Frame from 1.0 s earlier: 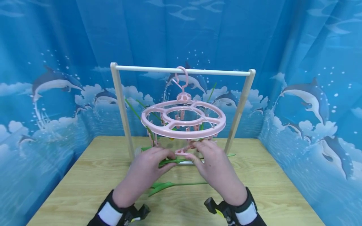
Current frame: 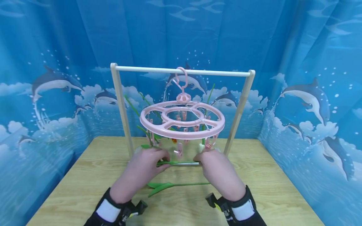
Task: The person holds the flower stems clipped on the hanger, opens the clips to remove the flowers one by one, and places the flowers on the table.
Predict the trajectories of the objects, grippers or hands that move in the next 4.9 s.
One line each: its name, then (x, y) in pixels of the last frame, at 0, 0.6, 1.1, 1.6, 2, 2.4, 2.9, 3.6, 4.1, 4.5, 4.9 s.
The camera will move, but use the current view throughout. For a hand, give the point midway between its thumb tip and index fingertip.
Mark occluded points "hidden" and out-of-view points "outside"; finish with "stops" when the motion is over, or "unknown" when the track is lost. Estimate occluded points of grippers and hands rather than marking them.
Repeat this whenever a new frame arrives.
pale tulip with green stem: (171, 163) (170, 166) (169, 168) (169, 171) (169, 171) (169, 173) (169, 175) (169, 179) stops
left hand: (170, 165) (169, 169) (168, 171) (169, 174) (169, 174) (169, 176) (168, 179) (169, 181) stops
right hand: (197, 163) (196, 166) (193, 170) (195, 172) (195, 172) (195, 173) (195, 177) (192, 178) (191, 177) (193, 180) (193, 181)

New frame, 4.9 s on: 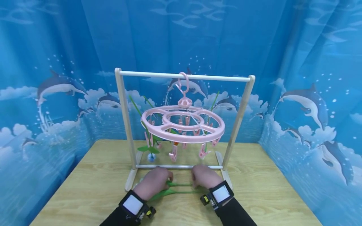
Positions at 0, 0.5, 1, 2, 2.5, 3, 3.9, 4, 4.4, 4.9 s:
left hand: (169, 186) (163, 174) (166, 154) (164, 145) (161, 143) (168, 147) (170, 148) (169, 148) (160, 145) (169, 148)
right hand: (194, 185) (211, 165) (214, 134) (192, 143) (198, 144) (190, 147) (191, 147) (192, 147) (196, 146) (189, 147)

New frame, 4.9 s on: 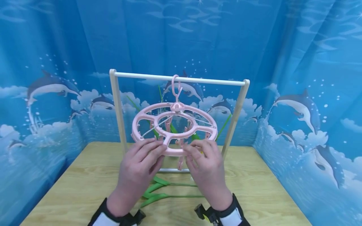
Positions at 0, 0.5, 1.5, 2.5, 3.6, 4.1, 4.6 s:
pink round clip hanger: (175, 125) (174, 125) (172, 125) (169, 125) stops
left hand: (164, 150) (162, 150) (162, 150) (163, 151) (159, 148) (155, 147) (151, 152)
right hand: (184, 150) (187, 150) (185, 150) (184, 148) (192, 143) (198, 140) (200, 139)

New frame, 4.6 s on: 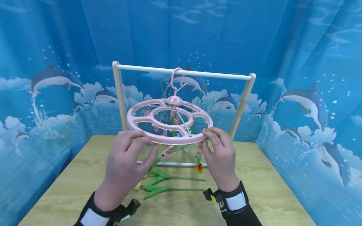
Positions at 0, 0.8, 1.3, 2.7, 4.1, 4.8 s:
left hand: (154, 147) (160, 166) (163, 166) (164, 160) (159, 161) (162, 159)
right hand: (203, 134) (201, 136) (194, 149) (185, 155) (195, 159) (193, 160)

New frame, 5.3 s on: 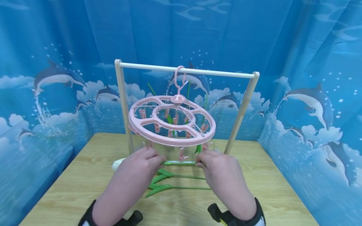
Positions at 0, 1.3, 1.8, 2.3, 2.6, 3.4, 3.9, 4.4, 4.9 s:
white tulip with green stem: (167, 163) (167, 164) (167, 165) (167, 167) (167, 168) (168, 170) (168, 172) (168, 174) (168, 176)
left hand: (164, 166) (164, 169) (163, 172) (163, 171) (164, 172) (165, 173) (164, 168) unknown
right hand: (194, 163) (190, 168) (189, 168) (188, 169) (187, 171) (186, 168) (187, 168) (187, 169) (187, 172)

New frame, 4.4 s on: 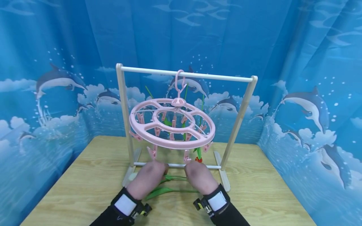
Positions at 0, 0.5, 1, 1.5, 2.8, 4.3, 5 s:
right hand: (187, 171) (187, 175) (186, 176) (188, 180) (188, 182) (197, 154) (204, 139)

